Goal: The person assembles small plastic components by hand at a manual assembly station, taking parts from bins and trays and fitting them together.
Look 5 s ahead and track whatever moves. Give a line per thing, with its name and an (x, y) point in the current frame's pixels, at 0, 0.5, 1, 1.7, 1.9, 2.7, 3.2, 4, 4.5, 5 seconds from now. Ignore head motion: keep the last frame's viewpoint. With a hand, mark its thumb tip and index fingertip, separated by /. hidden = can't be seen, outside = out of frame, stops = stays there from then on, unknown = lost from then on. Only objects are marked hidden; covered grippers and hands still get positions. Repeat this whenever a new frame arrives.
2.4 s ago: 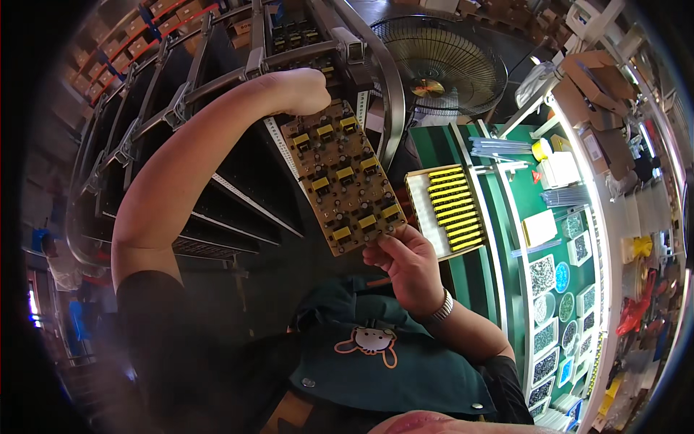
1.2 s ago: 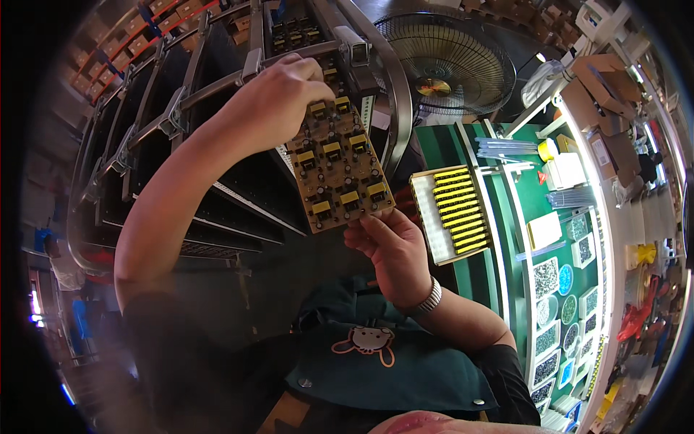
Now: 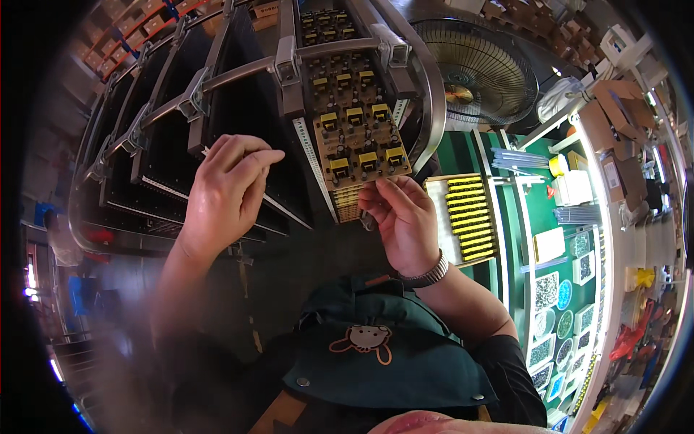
circuit board panel with yellow transformers: (356, 119) (352, 105) (350, 89) (346, 79) (346, 80) (348, 75) (342, 72) (363, 61) hidden hidden
left hand: (264, 168)/(279, 156) (297, 195)/(319, 172) (295, 208)/(311, 185) (300, 212)/(309, 195) (302, 184)/(305, 171) (314, 139)/(318, 134) (310, 134)/(314, 127) (375, 252)/(378, 247) (446, 272)/(446, 268) (495, 335)/(507, 340)
right hand: (386, 184)/(381, 182) (380, 165)/(375, 166) (372, 144)/(363, 158) (367, 130)/(356, 143) (370, 128)/(361, 138) (366, 130)/(362, 136) (364, 122)/(357, 132) (378, 154)/(376, 171) (451, 348)/(448, 349) (360, 377)/(351, 381)

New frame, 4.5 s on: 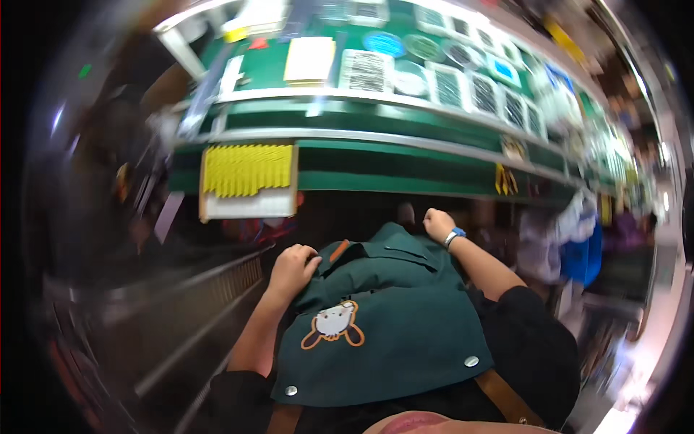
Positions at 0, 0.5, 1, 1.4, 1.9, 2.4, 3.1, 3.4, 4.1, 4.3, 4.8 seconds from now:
red plastic stool: hidden (444, 286) (423, 286) (429, 263) hidden hidden hidden hidden hidden hidden hidden
left hand: (318, 261)/(315, 257) (424, 166)/(435, 147) (404, 149)/(418, 138) (408, 146)/(419, 135) (411, 167)/(421, 155) (405, 159)/(415, 149) (405, 156)/(412, 152) (413, 148)/(419, 144) (405, 171)/(411, 164) stops
right hand: (427, 222)/(429, 224) (451, 293)/(455, 300) (431, 312)/(445, 314) (414, 279)/(420, 291) (555, 226)/(559, 235) (469, 237)/(465, 239) (452, 257)/(448, 254) (484, 215)/(485, 207) (513, 130)/(513, 127) stops

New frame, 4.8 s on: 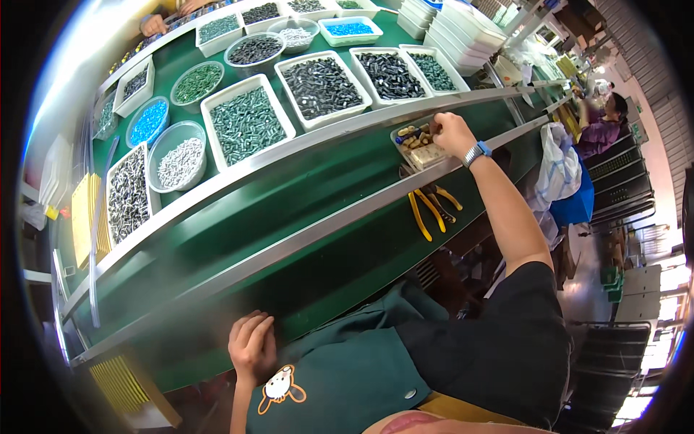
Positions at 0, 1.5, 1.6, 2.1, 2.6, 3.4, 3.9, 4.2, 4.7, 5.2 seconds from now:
peanut in shell: hidden hidden (379, 235) (327, 301) (330, 313) (334, 328) (328, 337) (323, 335) (314, 330) (302, 315)
left hand: (269, 328)/(271, 321) (374, 234)/(379, 216) (374, 245)/(374, 229) (319, 296)/(330, 289) (323, 323)/(327, 318) (334, 336)/(338, 328) (326, 341)/(332, 338) (319, 336)/(326, 332) (317, 335)/(323, 333) (295, 316)/(303, 312)
right hand: (438, 136)/(437, 132) (408, 236)/(405, 216) (407, 241)/(405, 221) (335, 307)/(324, 288) (333, 322)/(312, 311) (339, 337)/(322, 324) (333, 349)/(321, 336) (328, 339)/(310, 324) (327, 342)/(309, 327) (312, 326)/(296, 310)

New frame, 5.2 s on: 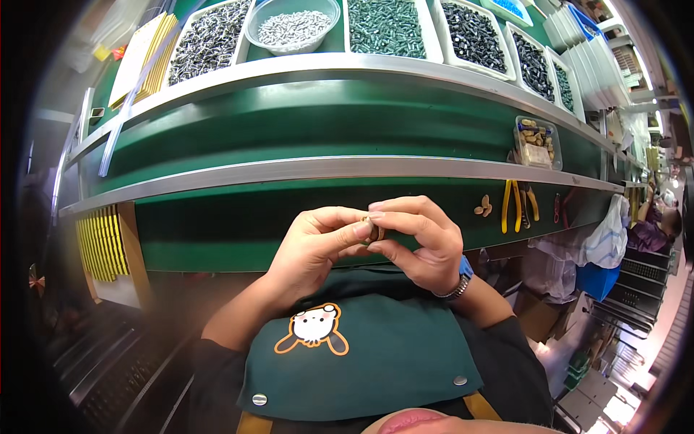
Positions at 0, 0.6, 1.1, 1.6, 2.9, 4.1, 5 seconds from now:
peanut in shell: (373, 229) (348, 282) outside hidden hidden hidden hidden
peanut in shell: (478, 210) (478, 210) (478, 210) (478, 210) hidden (381, 247) (380, 251)
left hand: (365, 228)/(374, 226) (341, 293)/(350, 265) outside unknown
right hand: (374, 247)/(374, 220) (410, 258)/(434, 226) (445, 258)/(465, 241) (448, 275)/(455, 254) (457, 228)/(472, 210) (402, 266)/(402, 246) (392, 273)/(399, 251)

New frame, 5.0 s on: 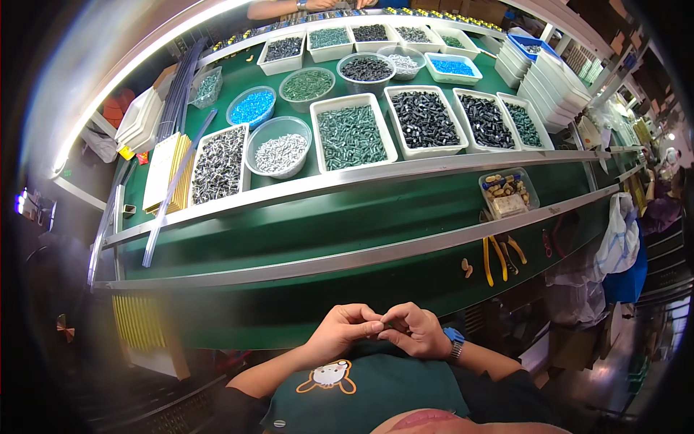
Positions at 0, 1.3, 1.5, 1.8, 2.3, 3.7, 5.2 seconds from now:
peanut in shell: (386, 324) (300, 379) outside outside hidden hidden hidden
peanut in shell: (464, 265) (464, 265) (464, 265) (464, 265) (464, 265) (464, 265) (407, 312)
left hand: (379, 326)/(379, 327) (311, 359)/(319, 353) outside outside outside (449, 277)/(460, 267) (396, 308)/(398, 312)
right hand: (383, 336)/(385, 318) (407, 314)/(422, 303) (412, 325)/(423, 316) (418, 322)/(428, 312) (415, 329)/(419, 318) (435, 284)/(428, 297) (408, 323)/(400, 307)

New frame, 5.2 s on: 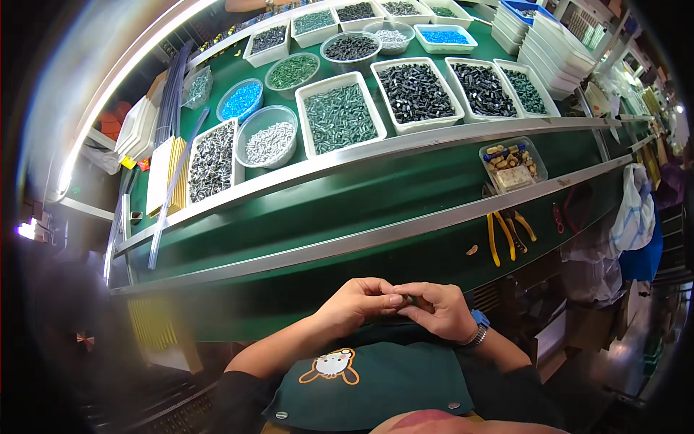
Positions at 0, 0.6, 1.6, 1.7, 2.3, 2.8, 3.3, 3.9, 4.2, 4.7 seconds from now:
peanut in shell: (408, 299) (398, 302) (396, 301) (394, 303) (394, 311) (394, 323) (389, 319) (370, 282) (342, 406) outside
left hand: (396, 296)/(399, 299) (395, 303)/(399, 303) (394, 299)/(398, 303) (391, 300)/(395, 303) (389, 313)/(393, 314) (388, 323)/(391, 325) (382, 322)/(387, 319) (364, 295)/(366, 277) (323, 408)/(326, 399) outside
right hand: (409, 311)/(399, 295) (399, 315)/(395, 294) (397, 308)/(395, 292) (397, 313)/(395, 297) (396, 324)/(398, 308) (392, 329)/(395, 317) (392, 332)/(401, 319) (409, 288)/(425, 274) (426, 300)/(440, 287) (441, 305)/(450, 293)

